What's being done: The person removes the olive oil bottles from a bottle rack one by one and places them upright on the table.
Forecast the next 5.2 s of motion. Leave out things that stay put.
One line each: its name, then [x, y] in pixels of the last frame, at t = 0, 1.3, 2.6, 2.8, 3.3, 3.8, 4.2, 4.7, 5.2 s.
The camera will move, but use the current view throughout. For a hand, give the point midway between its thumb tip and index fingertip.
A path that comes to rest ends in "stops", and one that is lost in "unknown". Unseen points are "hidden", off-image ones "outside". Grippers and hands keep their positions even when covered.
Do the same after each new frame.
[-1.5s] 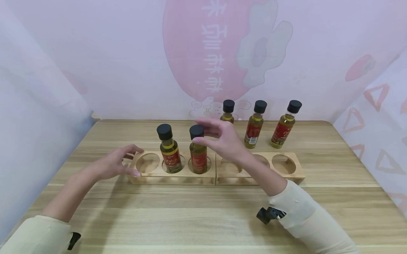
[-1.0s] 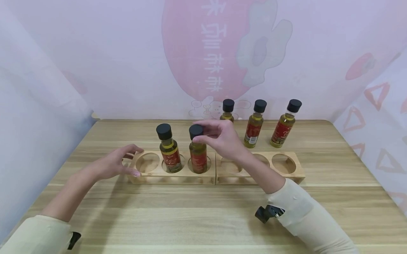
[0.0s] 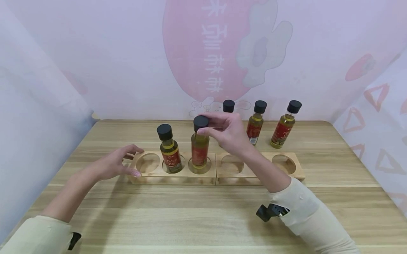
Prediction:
olive oil bottle with red label and black cap: [200, 143] [202, 127] [198, 130] [198, 130] [198, 129] [196, 127] stops
right hand: [191, 124] [196, 110] [190, 113] [190, 113] [189, 111] [187, 107] stops

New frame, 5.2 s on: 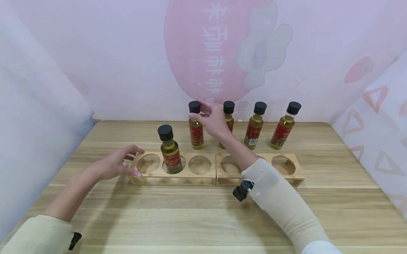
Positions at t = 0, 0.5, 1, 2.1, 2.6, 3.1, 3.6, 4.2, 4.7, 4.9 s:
olive oil bottle with red label and black cap: [170, 150] [170, 150] [170, 150] [170, 150] [170, 150] [170, 150] [170, 151] [170, 150] [171, 145] [171, 141]
right hand: [186, 106] [190, 106] [178, 119] [158, 133] [158, 134] [157, 135] [157, 135] [158, 134] [161, 129] [162, 125]

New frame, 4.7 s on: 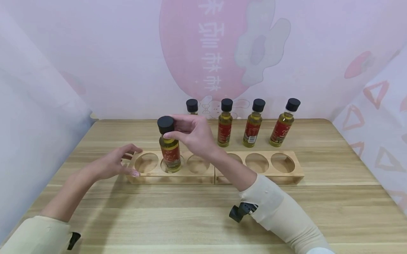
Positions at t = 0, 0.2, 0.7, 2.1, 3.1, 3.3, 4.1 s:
olive oil bottle with red label and black cap: [169, 144] [169, 140] [169, 133] [170, 132] [167, 132] [167, 131] hidden
right hand: [158, 128] [158, 125] [161, 117] [161, 121] [158, 120] [157, 119] unknown

